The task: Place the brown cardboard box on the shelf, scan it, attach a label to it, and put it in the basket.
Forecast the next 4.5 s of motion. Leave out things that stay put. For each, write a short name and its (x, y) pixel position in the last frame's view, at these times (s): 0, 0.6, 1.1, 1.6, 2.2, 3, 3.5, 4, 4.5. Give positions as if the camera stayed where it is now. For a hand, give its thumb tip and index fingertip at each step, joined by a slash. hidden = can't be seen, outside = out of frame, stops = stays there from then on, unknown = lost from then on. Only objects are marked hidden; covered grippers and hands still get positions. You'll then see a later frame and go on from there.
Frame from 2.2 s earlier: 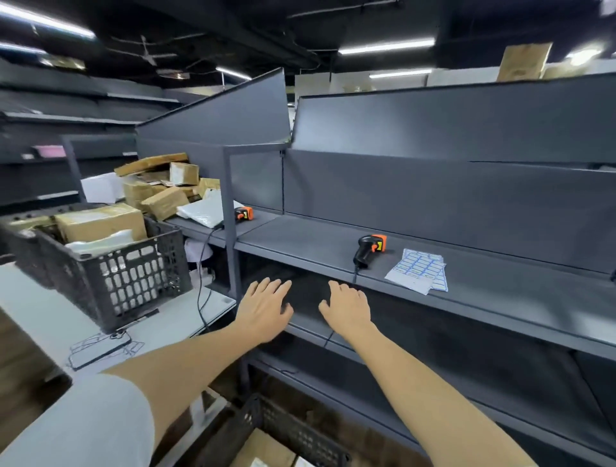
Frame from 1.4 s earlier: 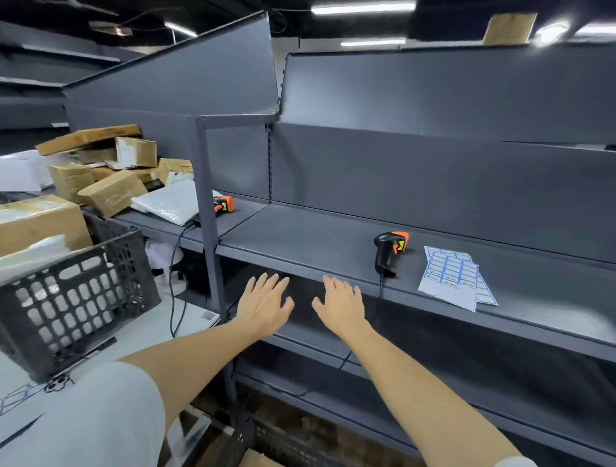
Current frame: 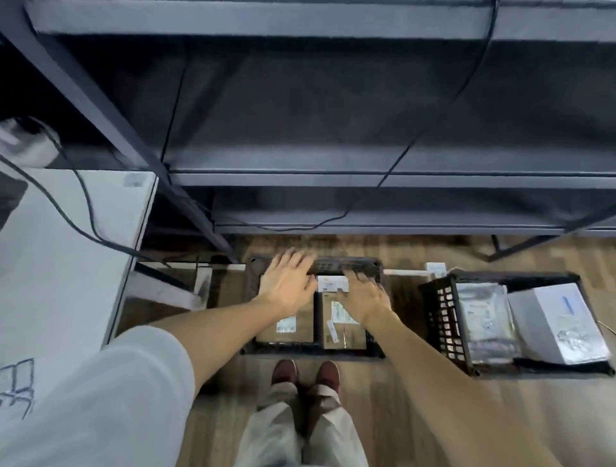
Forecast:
brown SF cardboard box: (343, 323) (343, 323) (343, 321) (334, 315) (341, 288) (283, 112) outside outside outside
left hand: (312, 273)/(313, 248) (320, 312)/(317, 295) (313, 318)/(309, 304) (302, 312)/(298, 296) (282, 270)/(276, 246) (184, 95)/(187, 54) outside outside outside
right hand: (338, 287)/(346, 268) (339, 317)/(348, 302) (346, 314)/(364, 313) (337, 311)/(352, 308) (351, 280)/(372, 282) (345, 114)/(358, 110) outside outside outside

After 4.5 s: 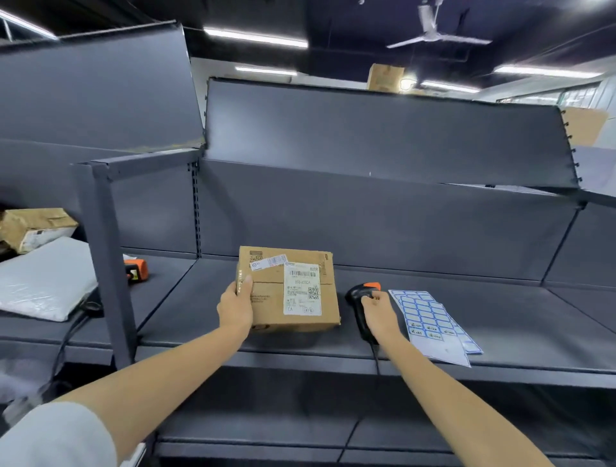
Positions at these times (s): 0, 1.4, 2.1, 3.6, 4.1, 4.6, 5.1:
brown SF cardboard box: (288, 288) (281, 290) (277, 289) (294, 295) (299, 303) (297, 306) (287, 309)
black and orange barcode scanner: (364, 306) (333, 295) (321, 292) (340, 284) stops
partly used sheet of blue labels: (430, 325) (430, 325) (430, 325) (430, 325) (426, 326) (418, 306) (339, 252)
left hand: (243, 274)/(248, 282) (248, 280)/(241, 274) (249, 279)/(246, 275) (252, 278)/(253, 278) (261, 281)/(260, 288) (262, 282)/(253, 293) (280, 252)/(266, 248)
right hand: (365, 298)/(368, 294) (325, 297)/(329, 308) (316, 292)/(320, 302) (388, 306)/(404, 307) (440, 350)/(473, 354) (438, 329)/(440, 319) (356, 280)/(358, 270)

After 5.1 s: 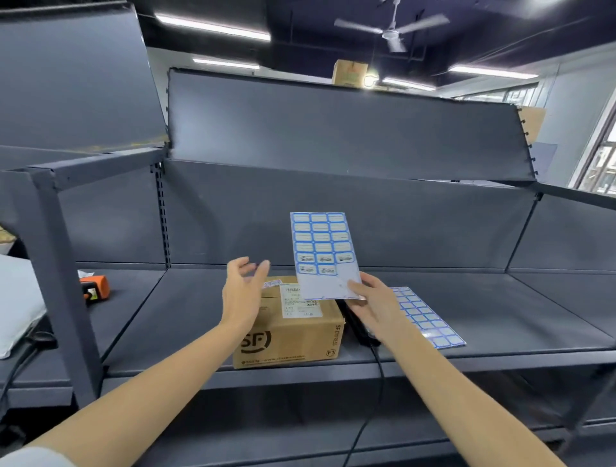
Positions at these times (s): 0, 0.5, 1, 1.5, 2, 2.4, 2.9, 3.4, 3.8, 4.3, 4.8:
partly used sheet of blue labels: (325, 255) (273, 263) (275, 299) (277, 299) (278, 298) (279, 295) (271, 286) (227, 276) (232, 278) (239, 278) (239, 284)
small blue-bordered label sticker: (327, 271) (327, 271) (286, 282) (282, 282) (285, 282) (286, 281) (302, 263) (318, 289) (311, 301) (318, 303) (318, 303)
left hand: (266, 260)/(248, 256) (271, 286)/(271, 273) (275, 286)/(261, 276) (272, 284)/(254, 273) (274, 280)/(253, 269) (273, 283)/(257, 267) (260, 286)/(248, 261) (223, 279)/(203, 256) (226, 283)/(209, 259) (233, 280)/(214, 256) (235, 283)/(213, 258)
right hand: (347, 285)/(347, 273) (307, 286)/(313, 273) (278, 281)/(277, 273) (278, 284)/(279, 282) (274, 279)/(269, 274) (282, 278)/(279, 280) (308, 262)/(305, 265) (316, 287)/(315, 292) (312, 299)/(309, 301) (333, 273)/(331, 294) (324, 278)/(317, 291)

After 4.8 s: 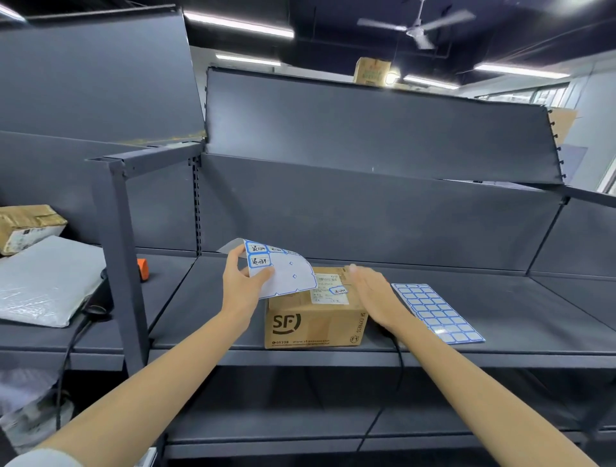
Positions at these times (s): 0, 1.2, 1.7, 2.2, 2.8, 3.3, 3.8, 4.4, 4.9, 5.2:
brown SF cardboard box: (316, 309) (316, 309) (316, 309) (316, 309) (319, 307) (314, 306) (338, 316) (518, 438) outside outside
partly used sheet of blue labels: (277, 269) (447, 306) (434, 313) stops
left hand: (271, 269)/(251, 245) (399, 343)/(397, 317) (405, 338)/(396, 312) (396, 316)/(390, 292) (289, 276)/(276, 258) (283, 282)/(263, 273) (286, 290)/(273, 283) (423, 399)/(398, 375) outside/(517, 456) (569, 462)/(537, 426)
right hand: (352, 268)/(344, 281) (472, 295)/(472, 289) (461, 313)/(460, 312) (432, 298)/(438, 294) (345, 276)/(349, 274) (341, 281)/(345, 294) (370, 290)/(368, 303) (561, 405)/(542, 416) outside outside

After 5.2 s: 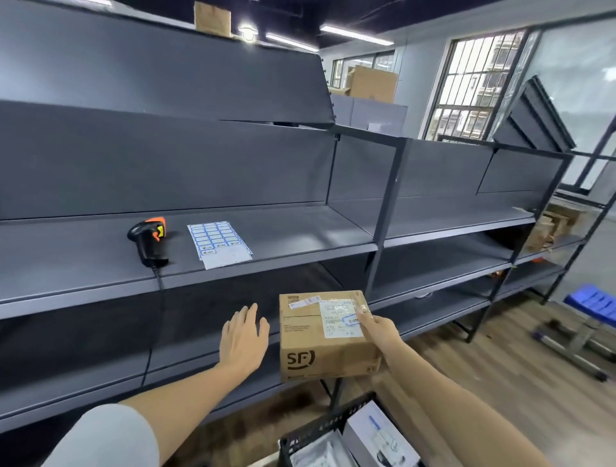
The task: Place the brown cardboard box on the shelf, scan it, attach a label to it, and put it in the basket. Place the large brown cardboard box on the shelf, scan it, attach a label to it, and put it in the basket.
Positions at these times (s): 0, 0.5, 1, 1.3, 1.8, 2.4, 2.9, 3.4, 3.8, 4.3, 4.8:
brown SF cardboard box: (328, 334) (343, 324) (374, 333) (377, 362) (354, 439) outside outside outside stops
left hand: (261, 317)/(253, 301) (286, 306)/(276, 290) (334, 322)/(319, 308) (344, 343)/(327, 328) (330, 408)/(310, 401) (310, 444)/(294, 433) (311, 450)/(298, 431) (328, 409)/(311, 395) (325, 341)/(306, 326) (273, 312)/(251, 294) (25, 419)/outside
right hand: (358, 309)/(358, 323) (369, 303)/(368, 314) (392, 315)/(391, 323) (392, 344)/(394, 351) (369, 417)/(368, 418) (359, 466)/(357, 458) outside (354, 419)/(348, 406) (335, 337)/(327, 324) (295, 282)/(285, 269) (134, 343)/(129, 323)

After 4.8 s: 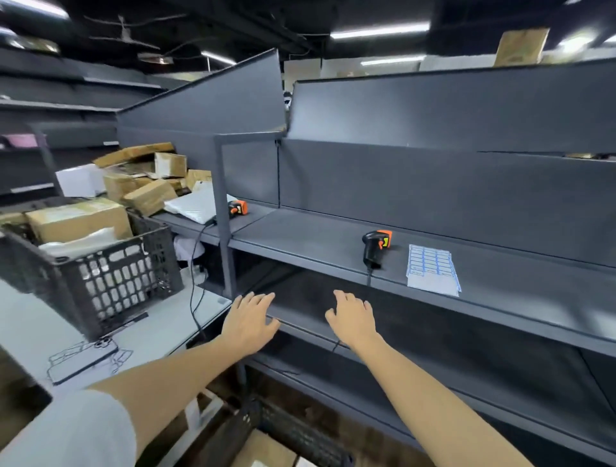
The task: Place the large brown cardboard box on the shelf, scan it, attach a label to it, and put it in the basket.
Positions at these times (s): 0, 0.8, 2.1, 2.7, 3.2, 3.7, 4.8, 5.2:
large flat brown cardboard box: (262, 453) (262, 453) (262, 453) (262, 453) (262, 453) outside (258, 406) (256, 350)
left hand: (276, 314)/(273, 288) (248, 276)/(248, 257) (255, 329)/(263, 319) (250, 435)/(256, 421) outside/(254, 458) outside/(250, 457) (247, 388)/(247, 371) (242, 332)/(235, 313)
right hand: (334, 308)/(337, 294) (292, 271)/(297, 265) (271, 344)/(282, 338) (257, 465)/(267, 466) outside outside (275, 425)/(285, 433) (273, 361)/(284, 365)

